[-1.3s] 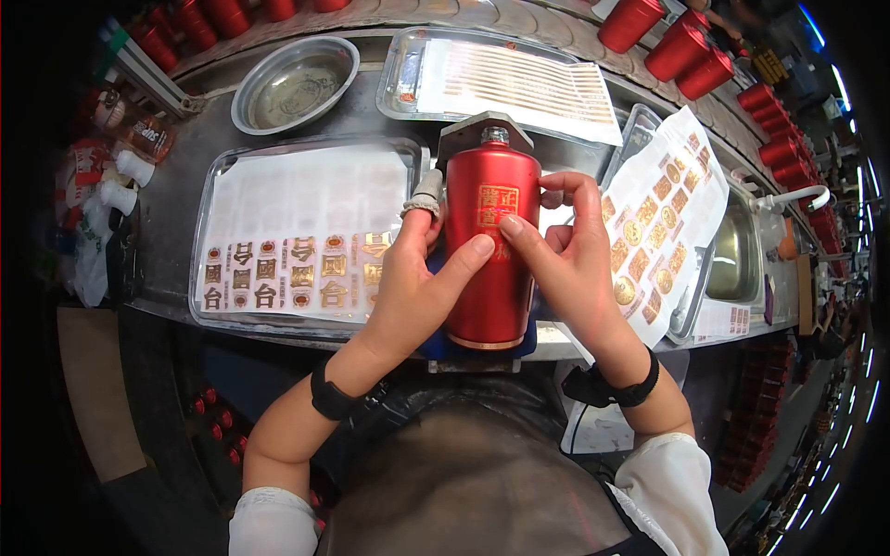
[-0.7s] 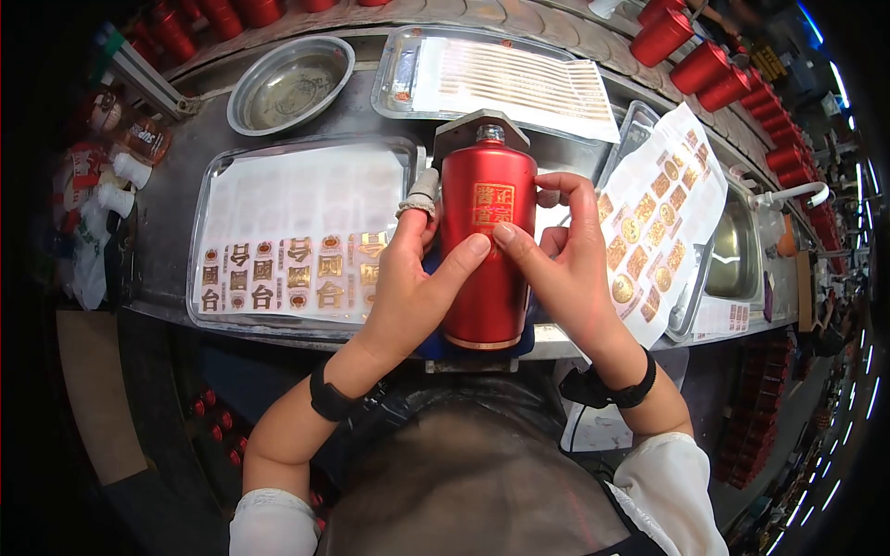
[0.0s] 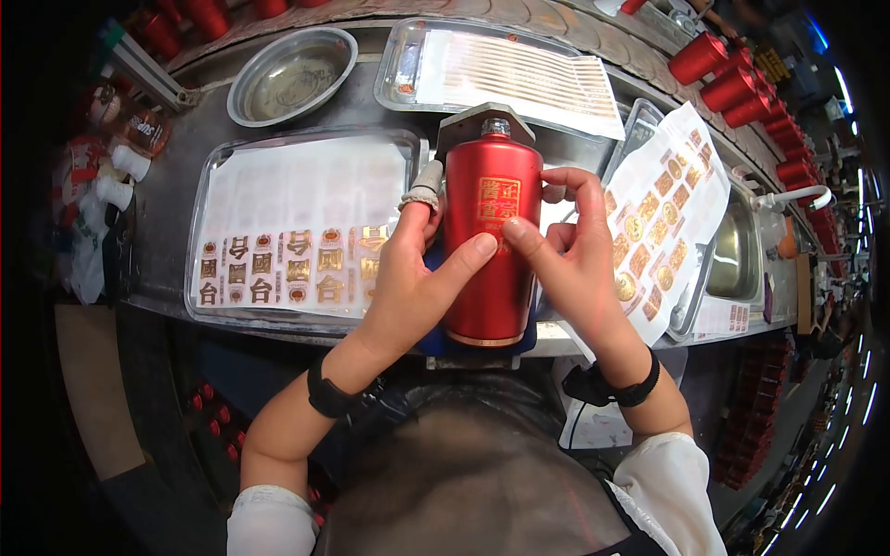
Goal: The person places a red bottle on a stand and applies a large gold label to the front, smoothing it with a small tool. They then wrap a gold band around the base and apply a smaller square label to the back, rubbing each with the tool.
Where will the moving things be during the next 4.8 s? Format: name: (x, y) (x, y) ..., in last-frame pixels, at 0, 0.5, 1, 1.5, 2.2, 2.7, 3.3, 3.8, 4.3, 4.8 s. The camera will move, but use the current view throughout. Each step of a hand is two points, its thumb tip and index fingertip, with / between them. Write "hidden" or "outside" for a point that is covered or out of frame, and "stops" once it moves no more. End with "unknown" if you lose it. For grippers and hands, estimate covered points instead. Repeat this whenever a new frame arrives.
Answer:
small dark scraper: hidden hidden hidden hidden hidden hidden hidden (536, 242) (540, 134) (530, 224)
left hand: (487, 239)/(464, 200) (486, 233)/(460, 188) (489, 237)/(463, 191) (489, 228)/(467, 194) (485, 223)/(465, 181) (487, 226)/(465, 184) (482, 233)/(452, 181) (483, 259)/(450, 198) (440, 243)/(443, 191) (449, 237)/(450, 204)
right hand: (513, 223)/(545, 177) (503, 229)/(546, 180) (502, 237)/(546, 182) (508, 222)/(545, 180) (510, 215)/(544, 180) (508, 216)/(545, 178) (553, 195)/(554, 183) (517, 250)/(532, 217) (511, 176)/(510, 161) (520, 229)/(509, 212)

